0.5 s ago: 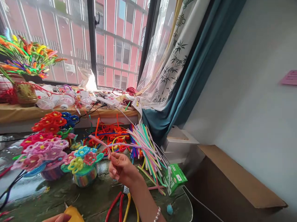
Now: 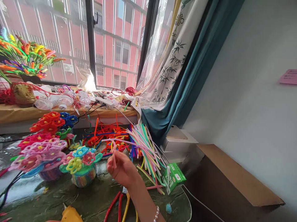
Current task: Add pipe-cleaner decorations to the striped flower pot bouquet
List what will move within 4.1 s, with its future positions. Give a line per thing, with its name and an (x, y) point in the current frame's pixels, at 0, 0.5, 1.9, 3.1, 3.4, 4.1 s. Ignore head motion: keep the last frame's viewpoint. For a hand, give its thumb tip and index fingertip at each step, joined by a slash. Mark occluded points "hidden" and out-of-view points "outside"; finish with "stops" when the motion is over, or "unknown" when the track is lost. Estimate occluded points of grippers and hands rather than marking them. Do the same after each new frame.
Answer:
pink pipe cleaner: (114, 149) (91, 159) (68, 203) (77, 189) (72, 193) outside
right hand: (113, 151)/(111, 155) (83, 174)/(86, 173) outside (83, 192)/(91, 171) (88, 188)/(93, 182) outside

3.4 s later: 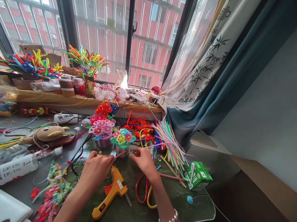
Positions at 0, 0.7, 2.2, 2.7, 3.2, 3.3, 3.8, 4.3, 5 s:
pink pipe cleaner: (118, 155) (114, 169) (97, 168) (96, 168) (95, 169) (95, 169) (106, 173) (110, 174) (121, 142)
left hand: (114, 158)/(112, 165) (108, 182)/(111, 176) (94, 184)/(94, 176) unknown
right hand: (127, 156)/(129, 154) (121, 148)/(117, 159) (116, 154)/(116, 150) (154, 143)/(130, 135) (147, 151)/(146, 162) (146, 153)/(145, 168) (113, 162)/(108, 165) (122, 158)/(120, 166) (123, 132)/(124, 136)

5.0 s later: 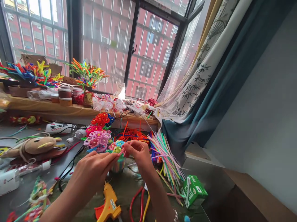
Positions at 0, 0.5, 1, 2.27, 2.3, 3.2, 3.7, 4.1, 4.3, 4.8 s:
pink pipe cleaner: (120, 154) (127, 133) (124, 132) (128, 132) stops
left hand: (116, 159)/(118, 161) (125, 133)/(123, 138) (123, 134)/(119, 141) (129, 130)/(128, 136) (129, 130)/(128, 136) (127, 130)/(126, 136) (127, 131)/(125, 136) (128, 131)/(126, 136) (127, 130)/(125, 137) (128, 131)/(126, 134)
right hand: (123, 144)/(123, 148) (134, 126)/(130, 130) (130, 124)/(126, 130) (129, 131)/(130, 134) (129, 131)/(129, 135) (130, 130)/(129, 134) (131, 130)/(132, 133) (132, 131)/(132, 131) (129, 132)/(130, 135) (127, 130)/(128, 132)

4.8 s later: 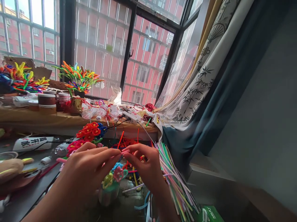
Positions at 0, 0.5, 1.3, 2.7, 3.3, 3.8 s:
pink pipe cleaner: (122, 152) (120, 157) (121, 157) (120, 158) (119, 158) (121, 161)
left hand: (121, 157)/(120, 158) (122, 160)/(119, 156) (119, 157)/(116, 161) (118, 157)/(115, 163) (115, 156)/(113, 161) (117, 161)/(116, 164)
right hand: (122, 152)/(122, 154) (121, 159)/(122, 162) (126, 158)/(125, 163) (123, 159)/(124, 162) (128, 156)/(130, 158) (124, 163)/(125, 166)

